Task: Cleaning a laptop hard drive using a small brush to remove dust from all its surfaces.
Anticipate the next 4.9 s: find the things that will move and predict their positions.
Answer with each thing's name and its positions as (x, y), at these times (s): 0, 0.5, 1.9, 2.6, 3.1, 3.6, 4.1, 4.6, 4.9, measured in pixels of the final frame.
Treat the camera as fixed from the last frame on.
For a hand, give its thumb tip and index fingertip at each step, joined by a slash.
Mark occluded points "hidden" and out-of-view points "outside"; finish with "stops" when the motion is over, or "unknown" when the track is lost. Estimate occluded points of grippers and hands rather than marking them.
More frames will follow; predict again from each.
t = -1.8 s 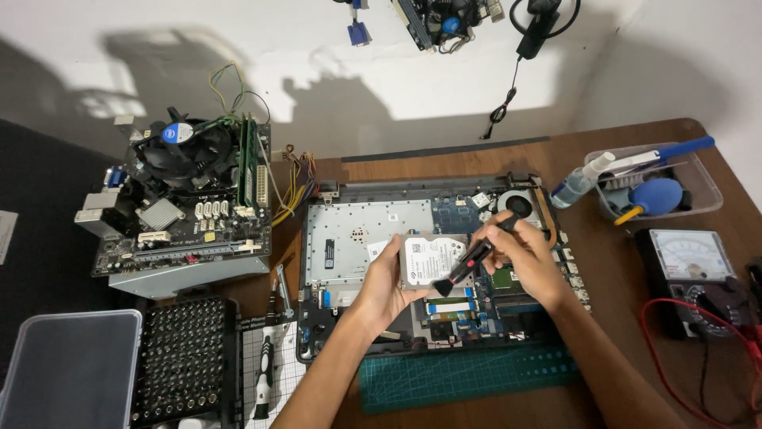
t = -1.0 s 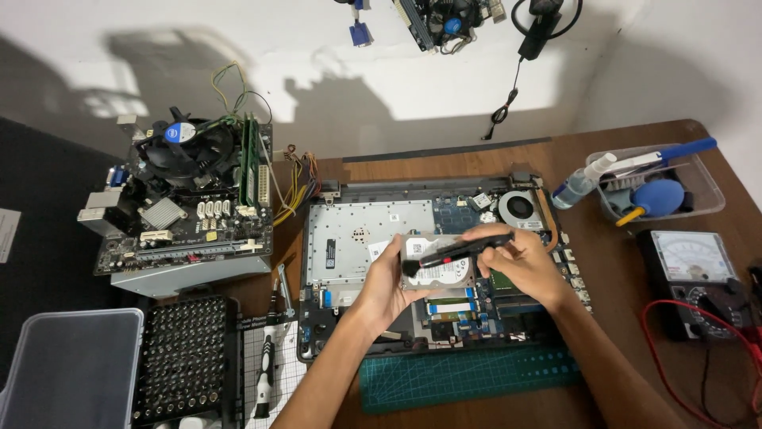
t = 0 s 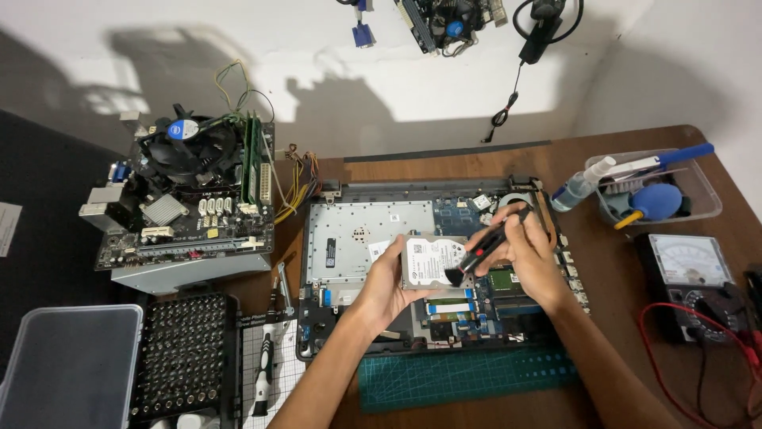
small black brush with red slider: (488, 243) (500, 246) (504, 222) (505, 223) (481, 235) (485, 243) (482, 237) (478, 237) (473, 238)
left hand: (403, 231)/(424, 243) (406, 231)/(427, 244) (442, 277)/(434, 258) (428, 241)/(430, 245) (413, 231)/(430, 245) (411, 230)/(429, 241) (410, 227)/(424, 237) (410, 228)/(432, 240) (406, 227)/(433, 239)
right hand: (519, 214)/(498, 220) (519, 215)/(504, 222) (498, 220)/(512, 206) (500, 220)/(512, 207) (485, 234)/(487, 228) (491, 225)/(486, 231) (494, 225)/(484, 231) (489, 229)/(479, 229) (491, 235)/(476, 231)

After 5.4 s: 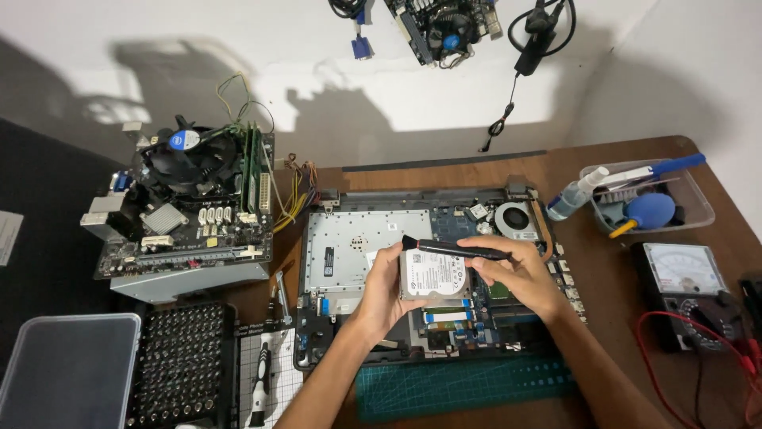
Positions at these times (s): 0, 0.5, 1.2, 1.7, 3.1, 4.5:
small black brush with red slider: (457, 249) (455, 256) (453, 266) (450, 252) (460, 252) (474, 249)
right hand: (476, 262)/(461, 245) (468, 267)/(457, 248) (473, 269)/(461, 255) (480, 255)/(468, 243) (492, 232)/(485, 245) (506, 219)/(497, 239)

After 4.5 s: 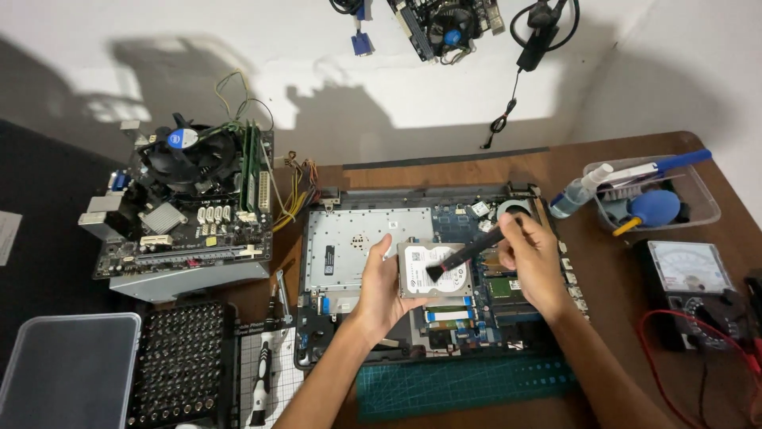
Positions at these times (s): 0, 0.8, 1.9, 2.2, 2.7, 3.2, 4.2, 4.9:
small black brush with red slider: (475, 247) (478, 234) (512, 236) (510, 231) (494, 234) (496, 238) (484, 251) (477, 269)
right hand: (507, 217)/(498, 237) (517, 210)/(497, 226) (560, 208)/(536, 216) (563, 208)/(536, 215) (496, 229)/(512, 220) (498, 230)/(516, 224) (475, 247)/(488, 247) (469, 266)/(489, 268)

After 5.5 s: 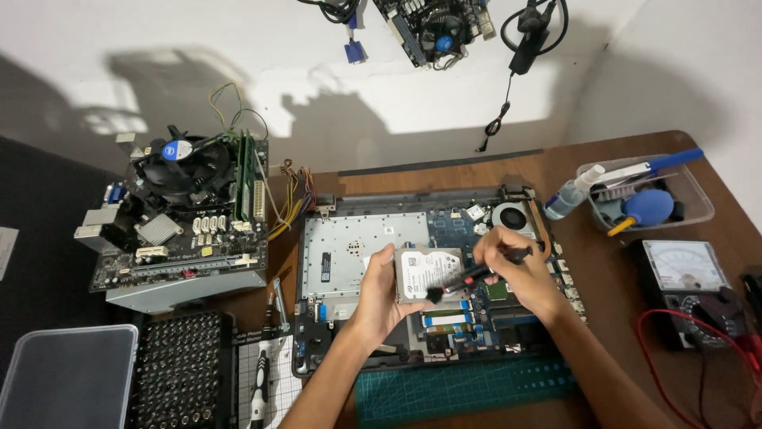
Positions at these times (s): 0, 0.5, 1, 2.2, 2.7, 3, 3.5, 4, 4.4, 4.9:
small black brush with red slider: (479, 272) (455, 277) (453, 266) (453, 251) (470, 238) (488, 239) (507, 248) (468, 264) (460, 268) (449, 275)
right hand: (485, 248)/(484, 263) (462, 280)/(462, 264) (469, 265)/(456, 261) (466, 263)/(462, 248) (488, 234)/(479, 233) (504, 234)/(505, 229) (512, 229)/(513, 230) (473, 259)/(467, 251) (471, 270)/(464, 255) (463, 283)/(451, 262)

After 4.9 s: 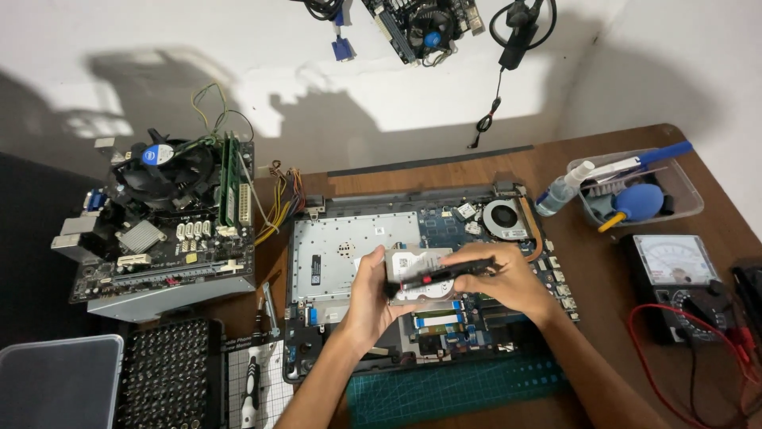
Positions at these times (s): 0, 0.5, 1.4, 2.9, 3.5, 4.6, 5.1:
small black brush with red slider: (441, 275) (439, 250) (442, 264) (465, 266) (478, 263) (474, 239) (458, 243)
right hand: (454, 283)/(442, 261) (460, 262)/(444, 239) (465, 254)/(451, 258) (476, 240)/(474, 257) (487, 239)/(483, 249) (490, 224)/(487, 232) (473, 241)/(468, 234)

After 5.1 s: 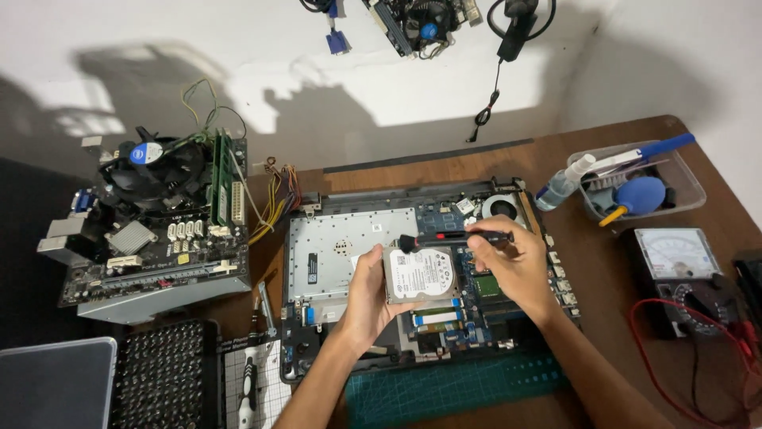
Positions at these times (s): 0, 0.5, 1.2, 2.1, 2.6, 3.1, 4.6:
small black brush with red slider: (456, 240) (464, 238) (440, 250) (445, 239) (441, 257) (437, 249) (459, 251)
right hand: (471, 238)/(466, 231) (479, 233)/(473, 231) (455, 258)/(451, 238) (472, 239)/(456, 234) (470, 249)/(450, 237) (467, 247)/(448, 235) (481, 230)/(464, 233)

